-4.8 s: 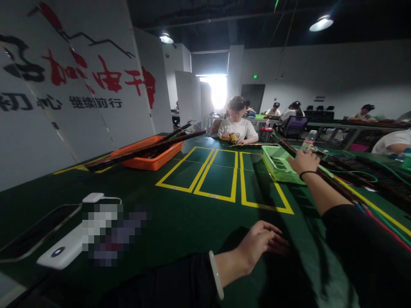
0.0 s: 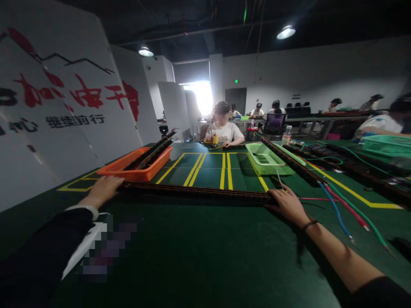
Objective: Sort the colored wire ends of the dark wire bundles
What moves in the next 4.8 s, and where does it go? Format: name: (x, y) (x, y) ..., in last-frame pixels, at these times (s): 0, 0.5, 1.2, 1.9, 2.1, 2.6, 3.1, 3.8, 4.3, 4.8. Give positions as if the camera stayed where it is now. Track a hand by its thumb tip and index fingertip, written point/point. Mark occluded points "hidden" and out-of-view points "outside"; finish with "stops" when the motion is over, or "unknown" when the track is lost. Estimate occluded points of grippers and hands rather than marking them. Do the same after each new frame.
long dark wire bundle with colored ends: (196, 194) (194, 196) (180, 198) stops
light green plastic basket: (267, 159) (267, 159) (267, 159) (267, 159) (267, 159) (259, 158) (262, 158) (281, 159) (287, 161) (287, 161)
right hand: (266, 204)/(267, 193) (258, 205)/(259, 194) (264, 206)/(264, 193) (271, 206)/(270, 202) (276, 191)/(272, 184) (253, 159)/(260, 157) (258, 164)/(263, 165) (285, 168)/(289, 165) (278, 213)/(280, 213) (258, 209)/(268, 217)

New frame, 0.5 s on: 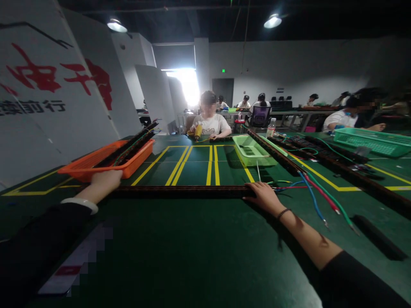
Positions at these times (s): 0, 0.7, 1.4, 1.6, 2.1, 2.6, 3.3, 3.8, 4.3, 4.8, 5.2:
long dark wire bundle with colored ends: (180, 192) (163, 196) (162, 196) (159, 196) (159, 196) (159, 196) (159, 196) (163, 197) (161, 198) (161, 199) (145, 198)
light green plastic basket: (253, 151) (253, 151) (253, 151) (253, 151) (246, 150) (249, 150) (267, 151) (272, 153) stops
right hand: (245, 197)/(245, 186) (250, 197)/(250, 185) (256, 197)/(255, 194) (262, 183)/(258, 176) (240, 151)/(247, 149) (244, 157)/(249, 157) (269, 160)/(274, 157) (263, 204)/(264, 203) (244, 201)/(253, 208) (255, 212)/(263, 216) (239, 213)/(249, 218)

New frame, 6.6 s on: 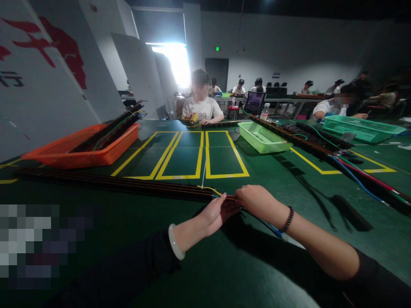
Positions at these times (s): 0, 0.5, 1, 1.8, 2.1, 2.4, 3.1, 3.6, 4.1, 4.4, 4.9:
left hand: (227, 195)/(235, 197) (227, 191)/(236, 197) (228, 194)/(234, 197) (227, 194)/(234, 199) (230, 194)/(234, 201) (229, 193)/(239, 201) (237, 201)/(245, 215) (237, 201)/(245, 214) (236, 199)/(245, 214) (231, 193)/(245, 206) (229, 194)/(231, 199)
right hand: (240, 199)/(241, 201) (237, 182)/(238, 183) (234, 201)/(240, 196) (240, 194)/(243, 194) (233, 230)/(228, 204) (251, 208)/(238, 204) (244, 186)/(243, 184) (230, 194)/(230, 199) (229, 199)/(230, 199) (230, 196)/(231, 198) (229, 205)/(227, 204)

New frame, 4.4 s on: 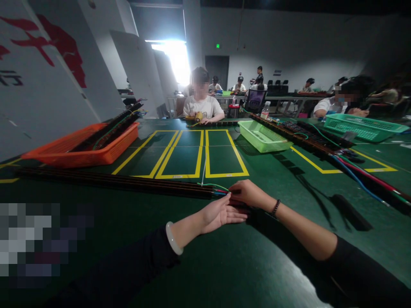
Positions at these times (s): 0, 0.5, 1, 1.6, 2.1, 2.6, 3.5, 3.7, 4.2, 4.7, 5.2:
left hand: (231, 193)/(245, 206) (228, 193)/(230, 199) (228, 192)/(235, 199) (229, 194)/(239, 198) (233, 197)/(239, 201) stops
right hand: (229, 195)/(230, 197) (228, 205)/(227, 203) (229, 204)/(228, 203) (236, 201)/(243, 201) (237, 203)/(236, 205) (238, 208)/(239, 208) (240, 210)/(244, 217) (242, 203)/(244, 208) (238, 184)/(242, 186) (243, 221)/(236, 206) (241, 207)/(235, 205)

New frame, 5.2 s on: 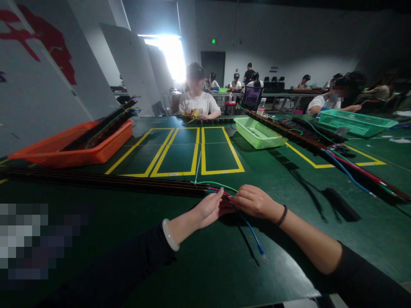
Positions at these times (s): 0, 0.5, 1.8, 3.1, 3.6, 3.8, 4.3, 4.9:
left hand: (225, 189)/(231, 197) (223, 190)/(229, 195) (228, 193)/(234, 205) (229, 195)/(233, 204) (229, 194)/(235, 205) (228, 191)/(237, 204) (224, 189)/(227, 194) (223, 189)/(230, 192)
right hand: (236, 203)/(230, 201) (238, 186)/(236, 186) (244, 202)/(238, 200) (230, 184)/(226, 183) (223, 191)/(225, 192) (223, 192)/(223, 194) (225, 197)/(224, 197) (226, 197)/(220, 197)

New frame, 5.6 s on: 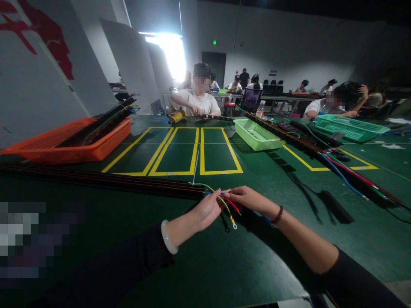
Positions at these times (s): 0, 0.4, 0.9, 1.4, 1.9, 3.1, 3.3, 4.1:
left hand: (223, 190)/(231, 188) (222, 188)/(231, 192) (223, 190)/(227, 191) (223, 193)/(224, 193) (225, 192)/(222, 195) (223, 192)/(226, 198) stops
right hand: (225, 195)/(226, 202) (222, 197)/(220, 202) (224, 197)/(220, 197) (222, 203)/(227, 201) (226, 206)/(221, 199) (235, 185)/(226, 179) (234, 184)/(227, 178) (230, 204)/(225, 201)

